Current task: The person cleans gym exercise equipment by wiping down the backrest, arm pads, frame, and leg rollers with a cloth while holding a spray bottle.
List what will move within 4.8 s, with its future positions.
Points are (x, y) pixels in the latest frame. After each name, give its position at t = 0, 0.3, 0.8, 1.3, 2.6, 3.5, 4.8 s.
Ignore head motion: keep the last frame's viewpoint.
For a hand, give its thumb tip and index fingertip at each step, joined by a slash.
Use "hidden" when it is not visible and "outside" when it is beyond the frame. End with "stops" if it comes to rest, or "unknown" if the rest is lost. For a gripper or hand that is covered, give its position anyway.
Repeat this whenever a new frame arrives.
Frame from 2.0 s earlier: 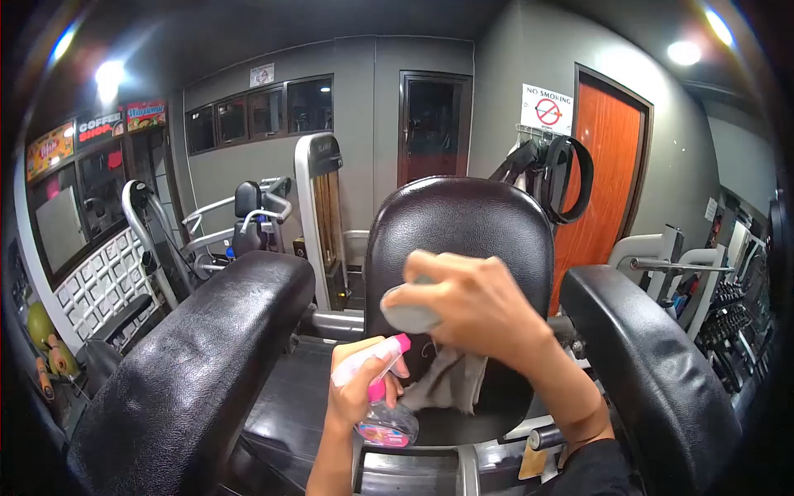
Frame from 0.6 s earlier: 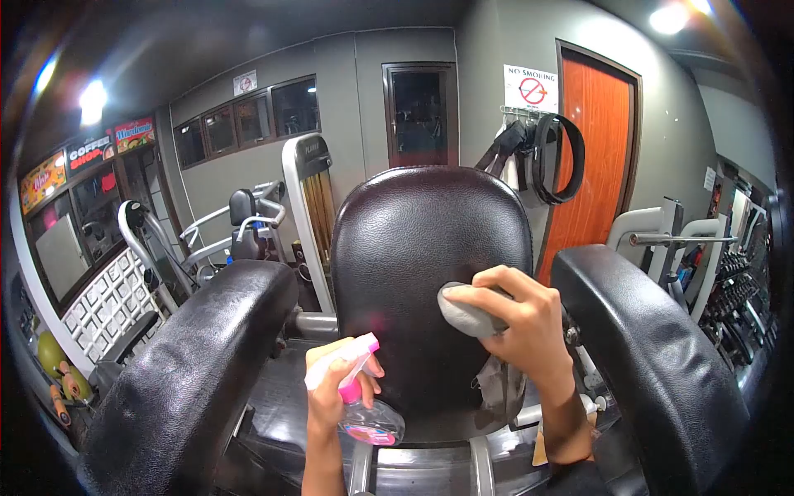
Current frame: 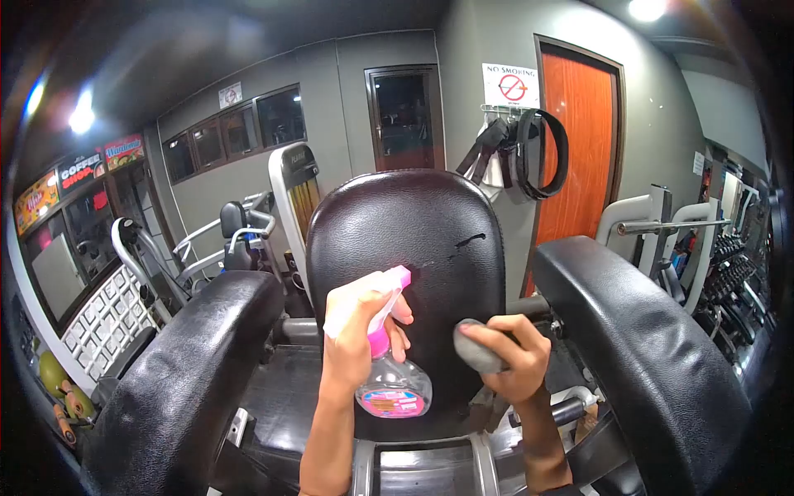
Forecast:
clear spray bottle with pink nozzle: (388, 368) (394, 375) (394, 381) (398, 380) (405, 385) (401, 396) (351, 427)
gray cleaning cloth: (479, 351) (500, 241) (504, 252) (513, 261) (516, 281) (493, 315) (441, 320)
left hand: (380, 290)/(407, 304) (388, 301)/(412, 319) (384, 310)/(405, 332) (387, 311)/(407, 330) (398, 320)/(413, 335) (394, 341)/(417, 343) (315, 382)/(350, 389)
right hand: (480, 349)/(470, 323) (489, 225)/(487, 200) (494, 243)/(490, 217) (504, 256)/(505, 235) (506, 273)/(510, 258) (492, 315)/(485, 287) (441, 318)/(422, 291)

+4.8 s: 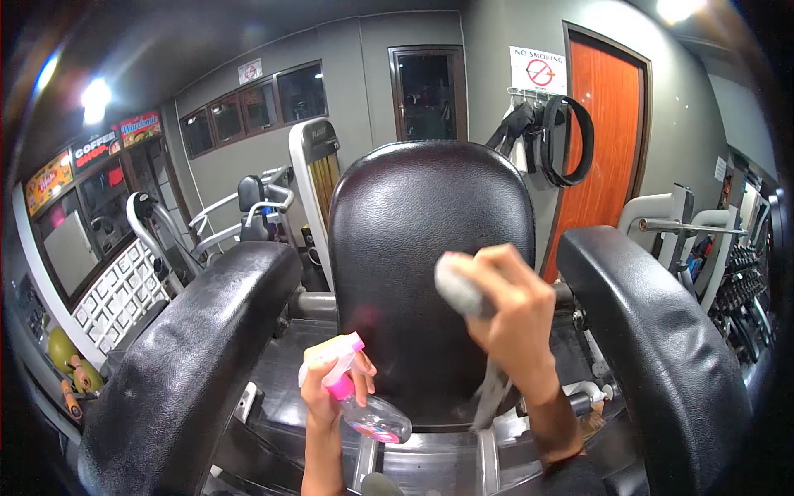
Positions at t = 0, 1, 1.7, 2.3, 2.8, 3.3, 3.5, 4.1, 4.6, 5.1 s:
clear spray bottle with pink nozzle: (365, 408) (336, 422) (305, 433) (315, 430) (304, 443) (300, 454) (303, 453) (314, 452) (331, 452) (372, 450)
gray cleaning cloth: (468, 300) (408, 283) (340, 321) (371, 364) (349, 372) (366, 346) (372, 394) (423, 351) (447, 354) (486, 356)
left hand: (330, 359)/(366, 368) (298, 381)/(335, 384) (280, 394)/(320, 399) (296, 377)/(319, 387) (283, 399)/(312, 407) (284, 412)/(312, 417) (291, 414)/(318, 420) (305, 417)/(331, 422) (323, 417)/(349, 419) (362, 412)/(383, 417)
right hand: (467, 298)/(450, 267) (409, 275)/(387, 249) (347, 317)/(349, 308) (348, 294)/(347, 281) (341, 317)/(345, 315) (376, 346)/(347, 331) (390, 389)/(351, 377) (431, 348)/(409, 324) (453, 356)/(438, 333) (488, 352)/(487, 325)

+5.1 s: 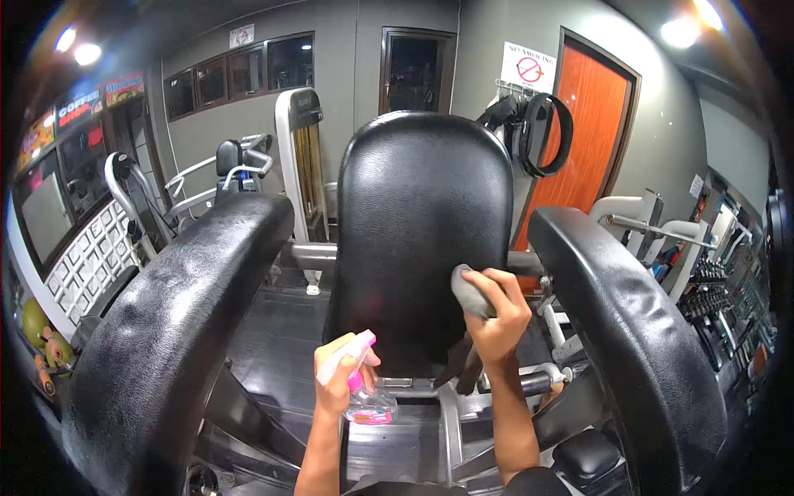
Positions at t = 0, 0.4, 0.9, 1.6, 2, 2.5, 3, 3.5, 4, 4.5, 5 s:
clear spray bottle with pink nozzle: (363, 392) (393, 394) (425, 372) (425, 370) (428, 368) (430, 369) (428, 369) (429, 370) (425, 373) (413, 386) (378, 407)
gray cleaning cloth: (469, 301) (462, 342) (472, 355) (471, 354) (500, 342) (499, 330) (502, 323) (500, 343) (491, 347) (485, 352) (436, 371)
left hand: (356, 352)/(372, 360) (380, 354)/(397, 361) (413, 329)/(427, 334) (435, 342)/(428, 354) (433, 344)/(428, 353) (432, 344)/(431, 351) (432, 346)/(431, 348) (433, 345)/(429, 347) (433, 348)/(430, 347) (419, 355)/(428, 354) (377, 380)/(383, 371)
right hand: (470, 300)/(471, 272) (461, 331)/(458, 309) (470, 357)/(474, 335) (466, 357)/(470, 334) (493, 338)/(503, 318) (492, 312)/(494, 302) (499, 308)/(504, 298) (496, 328)/(503, 313) (487, 346)/(495, 323) (477, 351)/(486, 334) (441, 373)/(437, 361)

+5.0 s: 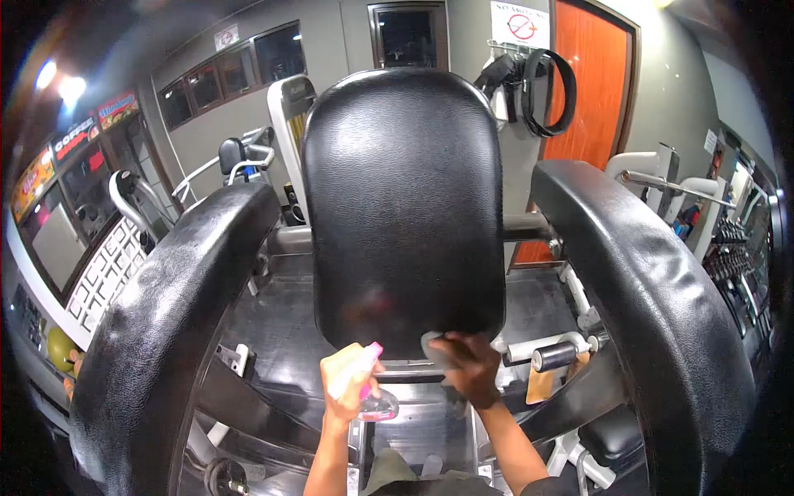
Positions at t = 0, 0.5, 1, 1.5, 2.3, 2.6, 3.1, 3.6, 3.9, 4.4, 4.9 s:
clear spray bottle with pink nozzle: (372, 394) (348, 406) (331, 409) (299, 409) (283, 414) (279, 416) (279, 423) (284, 422) (290, 422) (288, 423) (305, 408)
gray cleaning cloth: (438, 352) (422, 354) (410, 353) (387, 344) (330, 348) (339, 362) (326, 341) (343, 354) (360, 352) (334, 347) (359, 355)
left hand: (367, 365)/(378, 355) (335, 379)/(352, 370) (316, 383)/(335, 371) (288, 382)/(309, 380) (272, 387)/(294, 384) (266, 388)/(288, 387) (272, 395)/(291, 395) (274, 394)/(293, 395) (281, 396)/(300, 395) (278, 392)/(297, 397) (296, 378)/(311, 376)
right hand: (445, 354)/(437, 341) (430, 356)/(416, 341) (417, 343)/(404, 324) (398, 337)/(382, 312) (343, 345)/(326, 332) (316, 307)/(320, 302) (318, 301)/(318, 300) (315, 313)/(319, 307) (322, 336)/(327, 328) (345, 343)/(332, 332) (374, 355)/(344, 334)

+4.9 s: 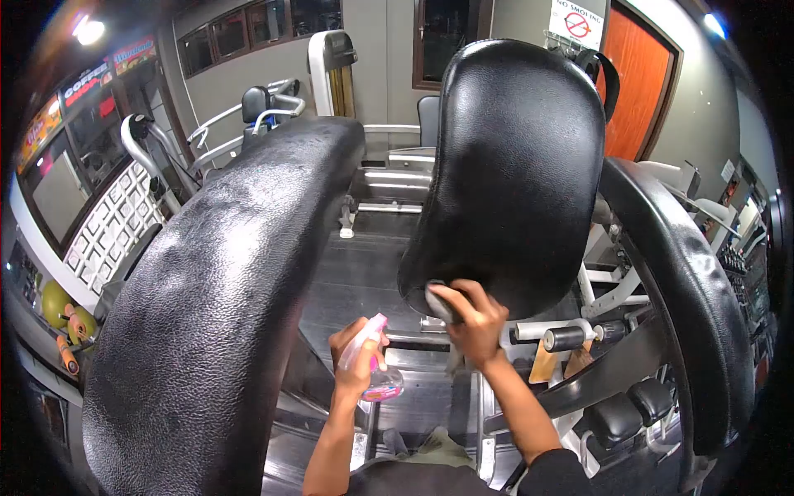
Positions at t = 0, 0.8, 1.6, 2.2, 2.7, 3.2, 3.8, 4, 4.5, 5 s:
clear spray bottle with pink nozzle: (377, 370) (373, 384) (394, 375) (396, 378) (412, 376) (456, 375) (466, 384) (473, 382) (473, 386) (466, 387)
gray cleaning cloth: (443, 311) (439, 326) (432, 335) (461, 344) (479, 347) (503, 341) (537, 322) (513, 338) (541, 324) (495, 350)
left hand: (371, 335)/(383, 334) (372, 353)/(379, 355) (395, 342)/(403, 347) (396, 347)/(404, 355) (412, 347)/(422, 351) (461, 347)/(462, 358) (471, 356)/(471, 369) (478, 354)/(477, 366) (480, 357)/(478, 371) (468, 365)/(471, 367)
right hand: (452, 312)/(436, 287) (444, 333)/(440, 313) (437, 342)/(433, 322) (463, 331)/(462, 320) (480, 327)/(481, 314) (503, 320)/(518, 308) (537, 310)/(550, 303) (526, 324)/(535, 316) (548, 302)/(547, 287) (535, 315)/(533, 309)

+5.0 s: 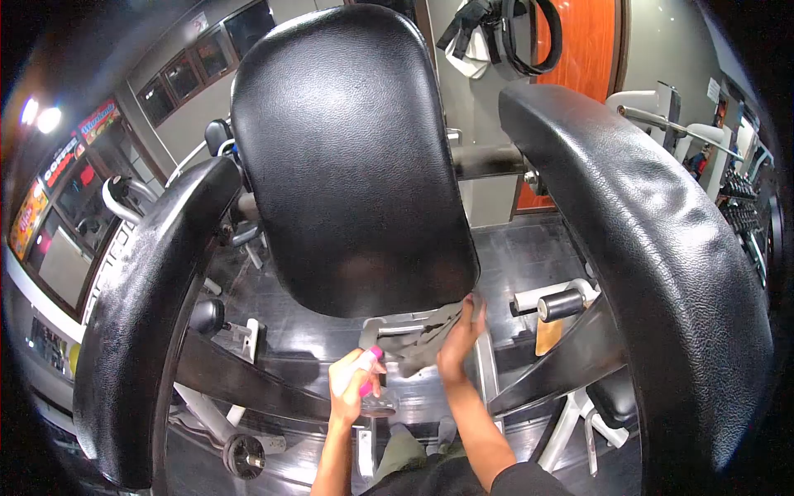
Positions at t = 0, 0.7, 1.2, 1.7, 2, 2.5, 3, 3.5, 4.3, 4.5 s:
clear spray bottle with pink nozzle: (371, 388) (327, 383) (284, 397) (274, 401) (268, 395) (282, 399) (377, 321) (440, 237) (426, 237) (426, 237)
gray cleaning cloth: (427, 342) (372, 354) (330, 348) (332, 341) (299, 331) (359, 354) (474, 347) (521, 272) (499, 181) (465, 182)
left hand: (367, 365)/(380, 367) (313, 358)/(335, 357) (273, 371)/(294, 375) (266, 378)/(282, 380) (266, 383)/(282, 382) (272, 382)/(296, 382) (390, 302)/(401, 307) (456, 203)/(456, 221) (448, 218)/(447, 231) (447, 229)/(444, 234)
right hand: (469, 298)/(469, 290) (388, 320)/(378, 323) (348, 311)/(331, 314) (344, 309)/(329, 312) (309, 297)/(302, 289) (369, 321)/(356, 301) (491, 326)/(488, 313) (515, 266)/(530, 245) (490, 175)/(507, 158) (462, 183)/(465, 158)

